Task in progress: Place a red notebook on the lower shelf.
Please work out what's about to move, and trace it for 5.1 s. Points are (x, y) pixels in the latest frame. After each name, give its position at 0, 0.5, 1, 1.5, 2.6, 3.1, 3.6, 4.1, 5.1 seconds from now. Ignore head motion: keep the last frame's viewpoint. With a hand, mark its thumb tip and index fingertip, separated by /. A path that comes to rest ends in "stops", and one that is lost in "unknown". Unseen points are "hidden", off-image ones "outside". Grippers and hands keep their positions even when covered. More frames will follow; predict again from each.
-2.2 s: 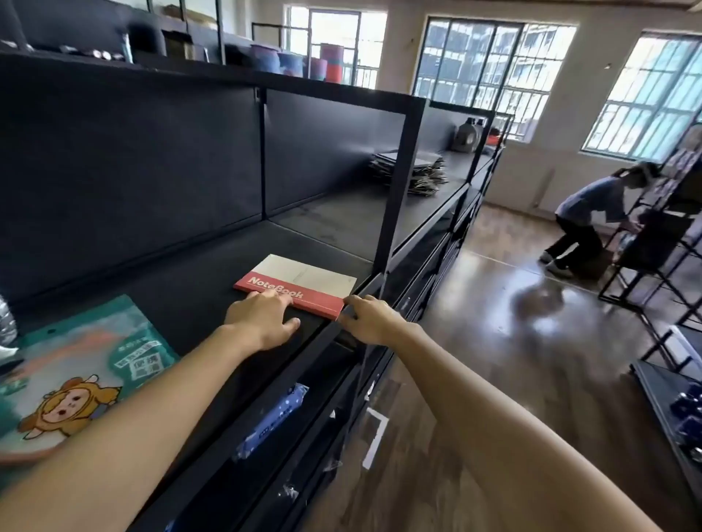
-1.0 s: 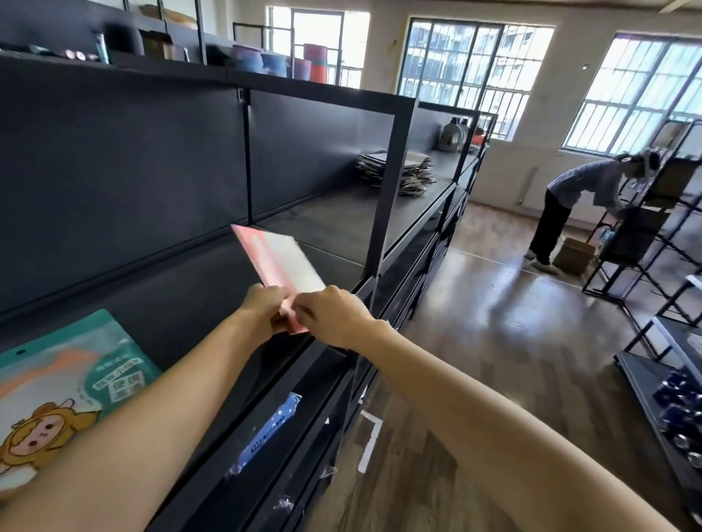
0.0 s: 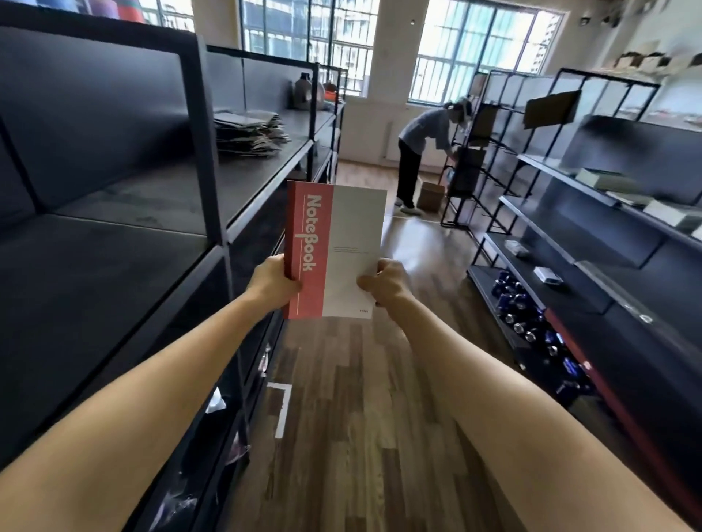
red notebook: (335, 251) (354, 249) (348, 213) (355, 207) (383, 181) (380, 166) (386, 162) (370, 159) (309, 161)
left hand: (297, 281)/(304, 269) (324, 276)/(326, 269) (326, 234)/(328, 226) (337, 225)/(337, 219) (370, 194)/(371, 189) (368, 176)/(368, 175) (375, 171)/(374, 170) (362, 168)/(362, 168) (312, 169)/(311, 168)
right hand: (361, 280)/(358, 272) (380, 274)/(380, 270) (370, 235)/(371, 236) (374, 226)/(372, 227) (395, 196)/(394, 197) (391, 180)/(391, 181) (395, 173)/(395, 175) (378, 169)/(376, 170) (315, 168)/(313, 169)

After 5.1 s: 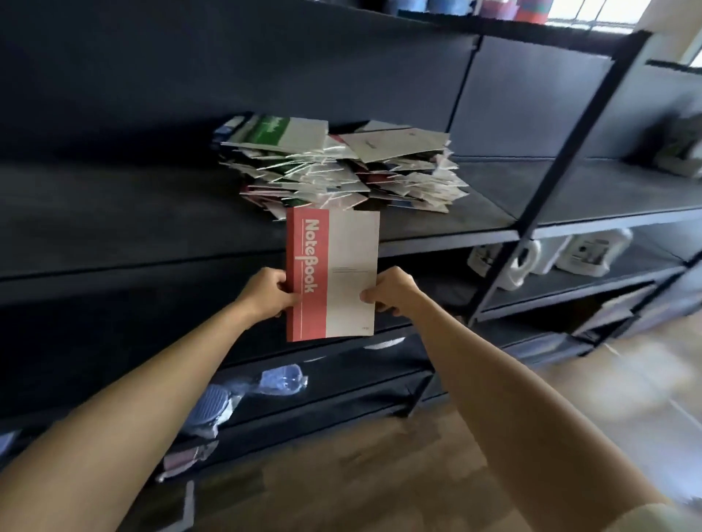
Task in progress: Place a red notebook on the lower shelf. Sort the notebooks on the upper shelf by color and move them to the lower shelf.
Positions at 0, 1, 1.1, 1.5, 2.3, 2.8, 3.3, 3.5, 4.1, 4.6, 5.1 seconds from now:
red notebook: (332, 274) (208, 392) (203, 389) (173, 376) (173, 361) stops
left hand: (308, 297)/(302, 293) (178, 413)/(162, 398) (179, 424)/(162, 392) (149, 399)/(129, 374) (163, 396)/(139, 373) (169, 394)/(135, 375) (202, 410)/(168, 394) (221, 405)/(186, 387) (238, 307)/(195, 278) (215, 183)/(186, 161) (219, 159)/(202, 141)
right hand: (362, 296)/(367, 294) (251, 400)/(256, 387) (245, 397)/(247, 387) (200, 380)/(213, 352) (195, 391)/(203, 365) (206, 387)/(209, 361) (231, 404)/(235, 377) (250, 401)/(253, 370) (269, 297)/(274, 264) (246, 168)/(256, 146) (255, 158)/(252, 146)

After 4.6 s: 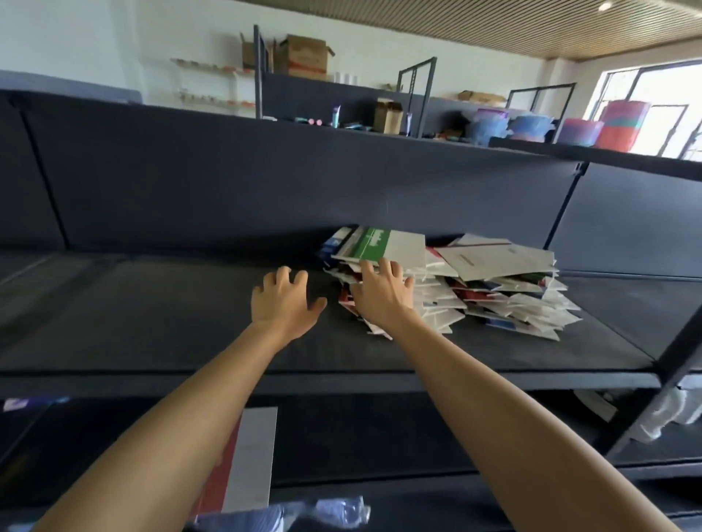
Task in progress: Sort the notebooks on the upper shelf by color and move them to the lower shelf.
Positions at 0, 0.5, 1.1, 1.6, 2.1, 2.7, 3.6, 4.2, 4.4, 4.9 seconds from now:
green notebook: (384, 247) (386, 246) (334, 241) (276, 262) (290, 294) (290, 301) (304, 317) hidden hidden hidden
gray notebook: hidden hidden (379, 239) (372, 242) (299, 256) (288, 272) (316, 310) hidden hidden hidden
red notebook: hidden hidden hidden hidden (372, 240) (319, 246) (299, 272) (260, 295) (261, 298) (269, 291)
blue notebook: hidden hidden hidden hidden hidden (382, 242) (372, 240) (291, 268) (289, 269) (280, 273)
green notebook: hidden hidden hidden hidden hidden (388, 254) (388, 254) (388, 254) (375, 245) (289, 242)
left hand: (324, 295)/(302, 272) (328, 270)/(315, 252) (317, 245)/(330, 250) (257, 266)/(259, 256) (281, 262)/(279, 255) (271, 250)/(270, 255) (289, 278)/(271, 266) (278, 268)/(267, 258) (278, 269)/(268, 259) (280, 255)/(276, 255)
right hand: (354, 283)/(364, 262) (360, 269)/(357, 257) (304, 255)/(310, 257) (365, 254)/(362, 252) (312, 255)/(310, 255) (333, 260)/(324, 253) (383, 254)/(379, 248) (334, 252)/(340, 235) (357, 270)/(369, 261) (299, 264)/(302, 260)

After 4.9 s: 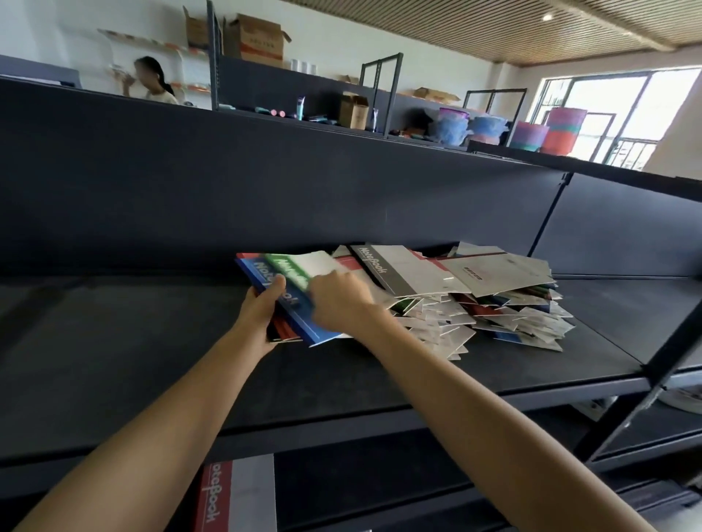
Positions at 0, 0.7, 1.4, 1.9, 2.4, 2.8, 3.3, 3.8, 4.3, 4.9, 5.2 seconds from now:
red notebook: (280, 327) (270, 338) hidden hidden hidden hidden hidden (246, 371) hidden hidden hidden
blue notebook: (294, 307) (294, 351) (282, 355) hidden hidden hidden hidden (254, 396) outside outside outside
green notebook: (313, 274) (297, 299) (312, 341) (304, 331) (303, 344) (311, 343) (308, 349) (288, 384) (296, 467) outside outside
gray notebook: (404, 269) (402, 270) (283, 290) (248, 283) (226, 273) (229, 274) (225, 279) (202, 298) (205, 348) outside outside
red notebook: (353, 269) (353, 269) (391, 271) (300, 279) (296, 296) (294, 295) (264, 333) (238, 330) (254, 395) outside outside
gray notebook: hidden hidden (381, 260) (381, 260) (399, 265) (369, 271) (295, 297) (263, 321) (291, 387) outside outside
left hand: (288, 282)/(278, 279) (287, 306)/(278, 296) (282, 298)/(282, 298) (260, 276)/(279, 290) (280, 304)/(276, 301) (283, 298)/(279, 299) (279, 306)/(275, 308) (264, 328)/(265, 332) (264, 362)/(278, 372) outside outside
right hand: (317, 296)/(316, 289) (387, 293)/(383, 284) (364, 298)/(372, 285) (355, 301)/(333, 292) (358, 287)/(367, 269) (355, 280)/(347, 271) (361, 279)/(361, 293) (315, 328)/(327, 339) (337, 375)/(354, 378) outside outside

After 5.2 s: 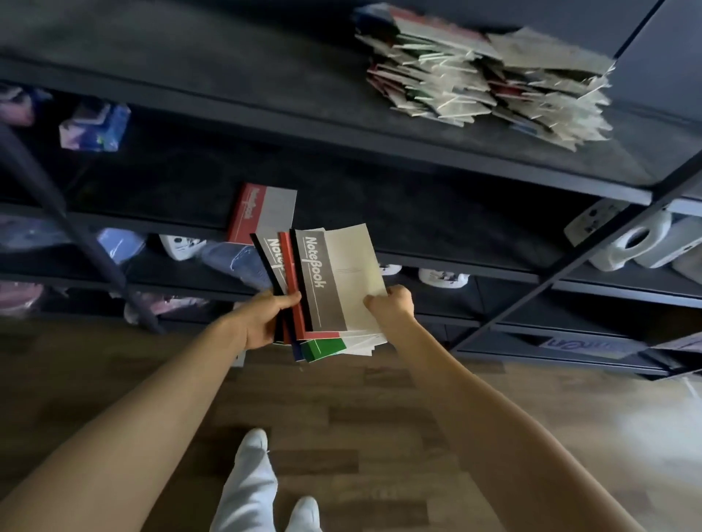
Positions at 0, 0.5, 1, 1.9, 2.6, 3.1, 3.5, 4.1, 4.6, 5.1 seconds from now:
blue notebook: (297, 351) (260, 312) (242, 279) (232, 266) (198, 265) (140, 263) (129, 261) (133, 255) (186, 265) (237, 274)
green notebook: (328, 348) (290, 313) (268, 284) (259, 271) (219, 265) (170, 267) (162, 264) (168, 260) (216, 270) (251, 241)
gray notebook: (272, 258) (245, 237) (236, 211) (227, 199) (206, 219) (185, 224) (179, 221) (188, 217) (235, 224) (300, 231)
red notebook: (293, 287) (263, 261) (279, 240) (272, 228) (262, 225) (259, 215) (261, 212) (264, 199) stops
gray notebook: (340, 279) (301, 250) (329, 219) stops
left hand: (304, 298)/(307, 292) (271, 266)/(266, 258) (256, 241)/(256, 237) (248, 228)/(244, 227) (208, 229)/(206, 223) (161, 229)/(160, 221) (151, 224)/(153, 221) (160, 223)/(159, 213) (208, 230)/(207, 222) (251, 242)/(245, 229)
right hand: (367, 300)/(375, 296) (323, 290)/(332, 282) (348, 247)/(357, 245) (316, 225)/(323, 243) (281, 236)/(293, 230) (279, 229)/(288, 230) (278, 238)/(287, 239) (277, 261)/(283, 262) (290, 236)/(289, 250) (320, 239)/(327, 241)

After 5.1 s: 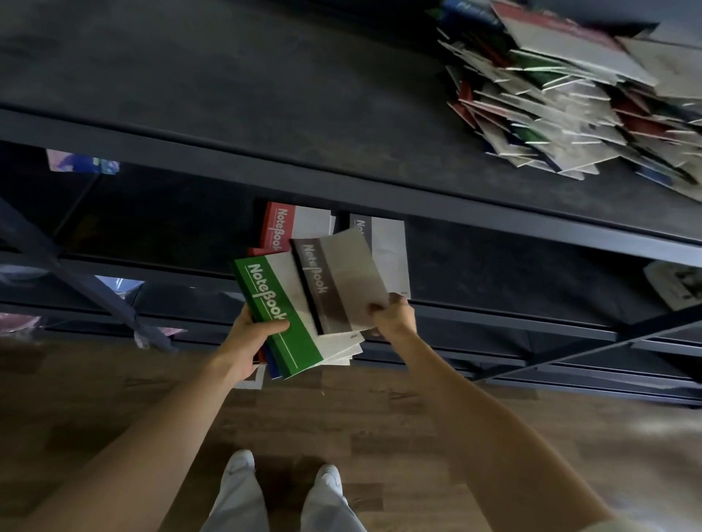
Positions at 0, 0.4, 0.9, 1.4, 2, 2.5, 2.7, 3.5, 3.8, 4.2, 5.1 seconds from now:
green notebook: hidden hidden hidden hidden hidden hidden hidden (470, 366) (485, 351) (489, 349) (385, 362)
red notebook: hidden hidden hidden hidden (373, 244) (375, 258) (387, 260) (467, 313) (478, 303) (474, 304) (401, 294)
blue notebook: (273, 367) (294, 364) (309, 359) (309, 308) (409, 303) (422, 310) (433, 315) (538, 314) (553, 296) (543, 285) (539, 286)
green notebook: (287, 312) (307, 309) (319, 304) (343, 287) (460, 285) (454, 272) (457, 273) (461, 256) stops
gray notebook: (341, 282) (385, 263) (381, 260) (390, 249) stops
left hand: (290, 323)/(281, 302) (302, 324)/(290, 299) (311, 322)/(300, 297) (322, 299)/(312, 284) (389, 313)/(369, 289) (397, 323)/(381, 305) (407, 326)/(391, 310) (467, 332)/(447, 303) (480, 323)/(454, 297) (476, 322)/(456, 300) (375, 320)/(366, 303)
right hand: (371, 305)/(377, 303) (410, 298)/(406, 289) (372, 298)/(372, 306) (376, 308)/(390, 308) (479, 321)/(485, 317) (473, 314)/(471, 307) (466, 313)/(465, 310) (546, 340)/(542, 339) (558, 329)/(554, 327) (557, 321)/(557, 310) (421, 320)/(431, 312)

